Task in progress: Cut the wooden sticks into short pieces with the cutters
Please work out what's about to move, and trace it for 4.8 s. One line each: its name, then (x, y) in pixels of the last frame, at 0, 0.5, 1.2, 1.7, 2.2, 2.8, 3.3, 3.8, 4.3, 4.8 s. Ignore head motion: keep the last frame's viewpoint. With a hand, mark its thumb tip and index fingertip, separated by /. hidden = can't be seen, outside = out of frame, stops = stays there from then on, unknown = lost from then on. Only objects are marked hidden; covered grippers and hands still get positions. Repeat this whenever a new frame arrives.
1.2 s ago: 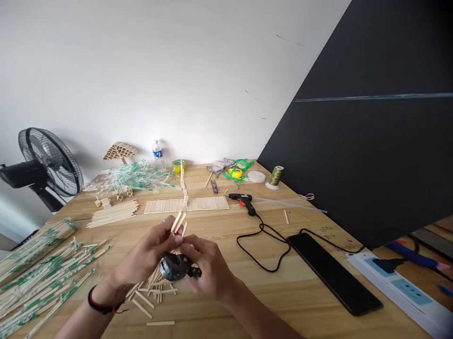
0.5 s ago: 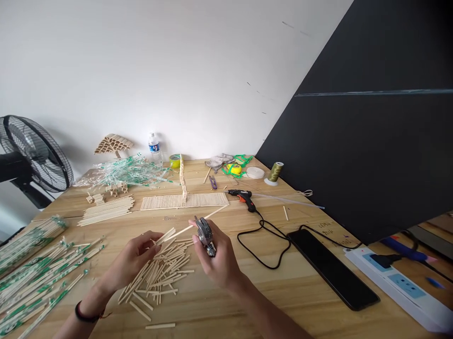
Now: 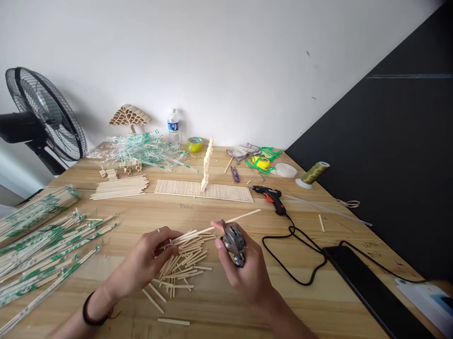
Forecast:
black and silver cutters: (233, 243) (230, 250) (206, 247) (200, 255) (201, 244) (202, 242) (198, 267) stops
long wooden stick: (218, 225) (218, 229) (212, 224) (224, 238) (217, 228) (210, 225) (202, 232) (201, 231) stops
wooden measuring stick with thick ends: (180, 239) (183, 243) (174, 241) (172, 258) (167, 242) (162, 227) (150, 224) stops
left hand: (180, 245)/(187, 240) (181, 246)/(186, 246) (175, 244)/(172, 250) (180, 256)/(181, 262) (180, 250)/(179, 258) (164, 227)/(168, 218) (189, 268)/(205, 249) (189, 264)/(201, 251) unknown
right hand: (219, 242)/(210, 226) (216, 250)/(206, 232) (217, 253)/(207, 240) (211, 253)/(203, 244) (212, 251)/(210, 251) (210, 253)/(211, 251) (197, 274)/(193, 258) (194, 273)/(190, 257) (195, 271)/(191, 257) (194, 271)/(192, 262)

